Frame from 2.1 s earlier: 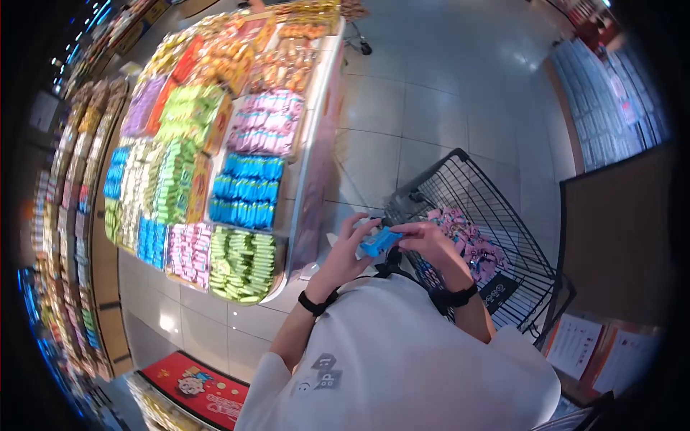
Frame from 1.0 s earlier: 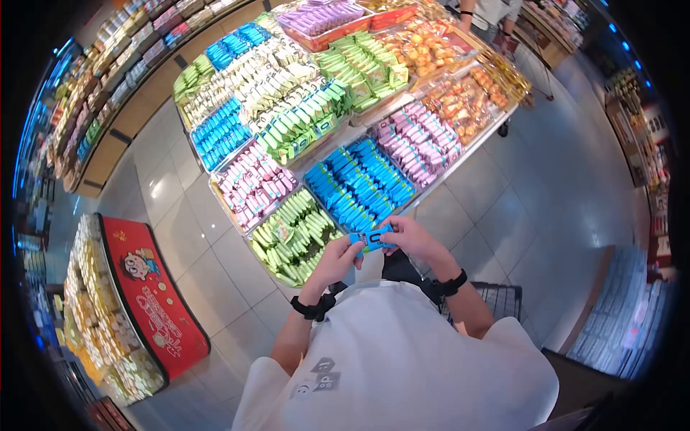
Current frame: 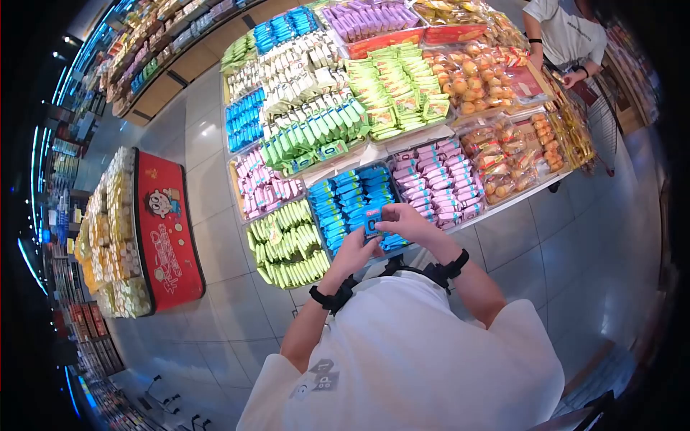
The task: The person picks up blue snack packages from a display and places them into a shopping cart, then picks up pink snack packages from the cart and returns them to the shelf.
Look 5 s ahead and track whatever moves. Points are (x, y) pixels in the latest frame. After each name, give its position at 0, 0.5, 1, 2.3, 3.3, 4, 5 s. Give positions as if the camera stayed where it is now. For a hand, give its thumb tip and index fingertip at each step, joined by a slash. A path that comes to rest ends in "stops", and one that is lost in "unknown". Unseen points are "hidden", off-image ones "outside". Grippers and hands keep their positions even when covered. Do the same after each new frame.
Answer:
blue snack packet: (373, 222) (370, 168) (368, 170) (367, 169) hidden hidden hidden
black wire shopping cart: outside outside outside outside outside (388, 416) (359, 406)
left hand: (380, 239)/(378, 236) (337, 278)/(336, 273) (327, 299)/(327, 295) (328, 302)/(327, 298) (278, 303)/(281, 294) (286, 348)/(292, 340) (207, 363)/(210, 354)
right hand: (376, 226)/(374, 223) (380, 169)/(376, 162) (375, 169)/(373, 167) (372, 170)/(368, 163) (411, 327)/(426, 315) (356, 405)/(366, 406) (337, 409)/(342, 411)

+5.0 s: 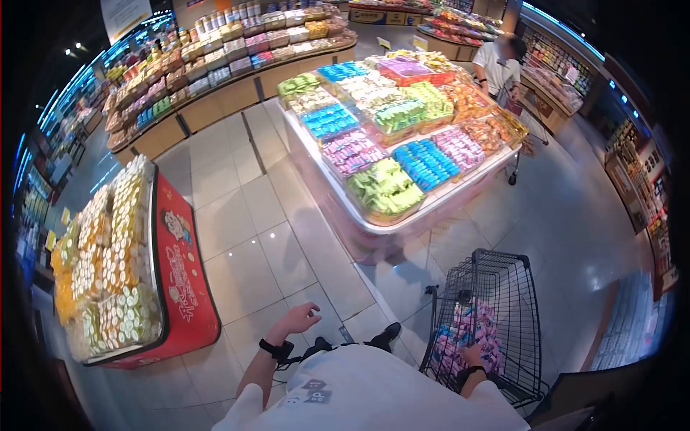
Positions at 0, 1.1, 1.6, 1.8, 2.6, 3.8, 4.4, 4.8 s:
black wire shopping cart: (483, 323) (431, 399) (411, 407) (401, 408) (330, 366) (273, 261) (251, 216) (240, 194)
left hand: (321, 317)/(318, 310) (362, 368)/(376, 361) (337, 378)/(342, 375) (325, 382)/(330, 380) (254, 342)/(261, 334) (231, 270)/(232, 267) (222, 240)/(223, 236) (215, 227)/(214, 222)
right hand: (461, 352)/(467, 351) (383, 430)/(387, 422) outside outside (301, 413)/(306, 408) (310, 339)/(323, 341) (303, 260)/(320, 267) (292, 216)/(308, 222)

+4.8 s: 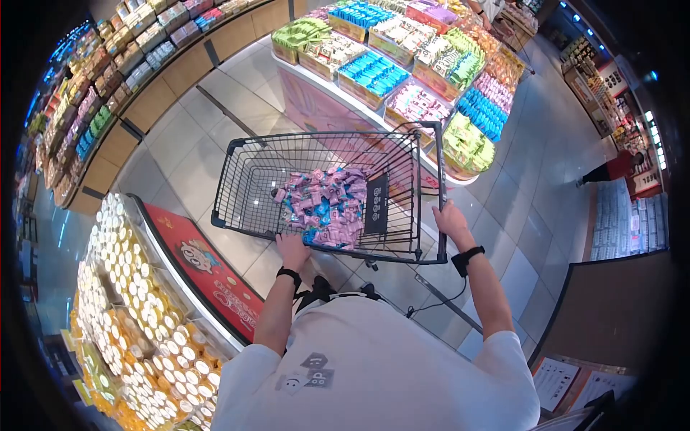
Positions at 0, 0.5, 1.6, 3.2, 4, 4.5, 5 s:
black wire shopping cart: (332, 196) (293, 178) (259, 153) (264, 118) (258, 121) (258, 111) (265, 106)
pink snack packet: hidden hidden hidden hidden (245, 111) (276, 79) (304, 70)
left hand: (306, 249)/(299, 243) (287, 231)/(279, 223) (272, 183)/(264, 185) (262, 171)/(262, 171) (245, 114)/(241, 111) (276, 81)/(274, 80) (303, 71)/(302, 71)
right hand: (434, 207)/(448, 207) (391, 184)/(410, 162) (335, 120)/(343, 104) (325, 89)/(327, 75) (321, 75)/(323, 64) (323, 65)/(324, 55) (328, 61)/(323, 53)

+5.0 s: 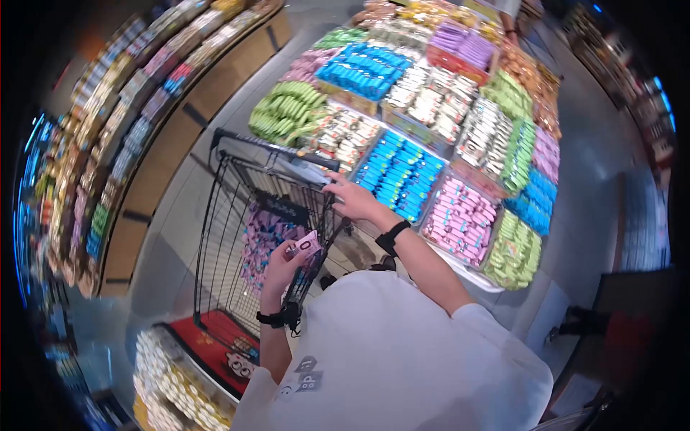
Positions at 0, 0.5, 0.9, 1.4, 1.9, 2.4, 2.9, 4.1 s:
pink snack packet: (307, 246) (365, 239) (394, 248) (408, 251) (431, 244) (450, 235) (450, 238) (441, 233)
left hand: (307, 250)/(305, 248) (360, 245)/(359, 243) (389, 258)/(386, 250) (404, 254)/(403, 257) (424, 247)/(421, 252) (449, 241)/(448, 236) (443, 247)/(446, 238) (351, 284)/(351, 283)
right hand: (336, 207)/(326, 192) (384, 254)/(380, 244) (402, 251)/(399, 249) (416, 247)/(413, 241) (431, 256)/(436, 242) (448, 247)/(458, 237) (448, 242)/(450, 238) (438, 238)/(442, 231)

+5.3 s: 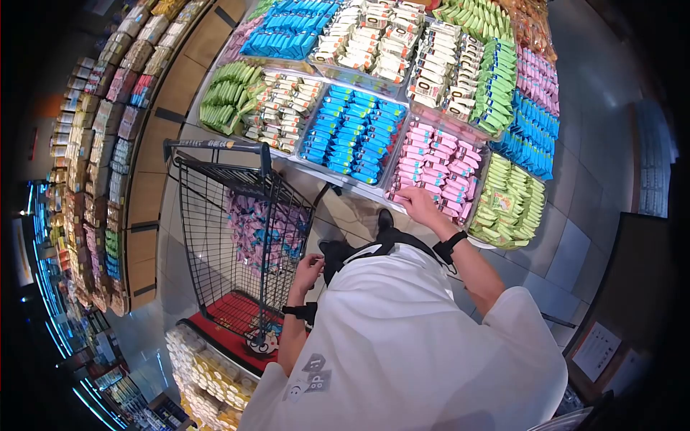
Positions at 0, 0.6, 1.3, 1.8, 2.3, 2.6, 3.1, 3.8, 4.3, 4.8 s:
pink snack packet: hidden hidden hidden hidden hidden (268, 218) (220, 236) (275, 200) (428, 178) (414, 190)
left hand: (322, 260)/(323, 258) (292, 263)/(293, 257) (189, 244)/(191, 241) (268, 219)/(270, 215) (270, 213)/(270, 213) (269, 217)/(268, 219) (222, 243)/(220, 241) (280, 231)/(271, 220) (348, 223)/(350, 213) (334, 231)/(334, 224)
right hand: (400, 200)/(397, 195) (416, 189)/(414, 189) (346, 215)/(347, 214) (354, 261)/(359, 262) (351, 272)/(356, 275) (347, 263)/(352, 265) (248, 233)/(252, 229) (278, 199)/(279, 205) (425, 191)/(430, 187) (418, 192)/(419, 185)

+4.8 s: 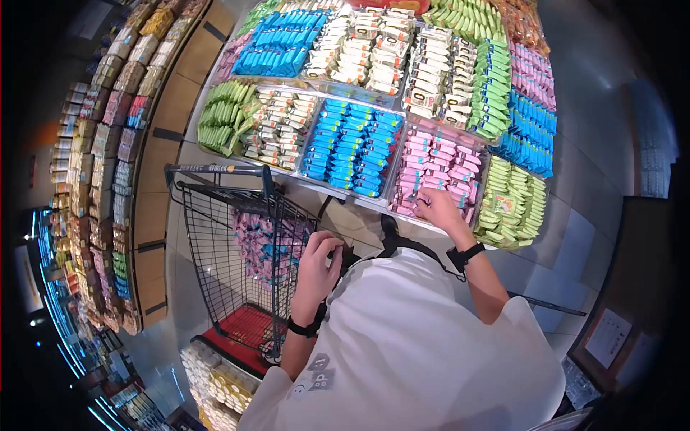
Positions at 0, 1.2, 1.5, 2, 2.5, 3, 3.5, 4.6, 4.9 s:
pink snack packet: (416, 201) (402, 203) (400, 202) (398, 201) (399, 200) hidden hidden hidden hidden
left hand: (340, 251)/(339, 244) (328, 271)/(326, 265) (327, 269)/(325, 264) (329, 268)/(327, 262) (323, 270)/(321, 265) (311, 272)/(309, 267) (271, 282)/(268, 276) (210, 266)/(209, 263) (249, 251)/(249, 247)
right hand: (420, 203)/(420, 196) (397, 205)/(401, 199) (395, 202)/(401, 201) (392, 202)/(404, 204) (393, 202)/(407, 201) (403, 200)/(407, 198) (403, 199)/(404, 196) (412, 205)/(414, 190) (418, 241)/(420, 230)

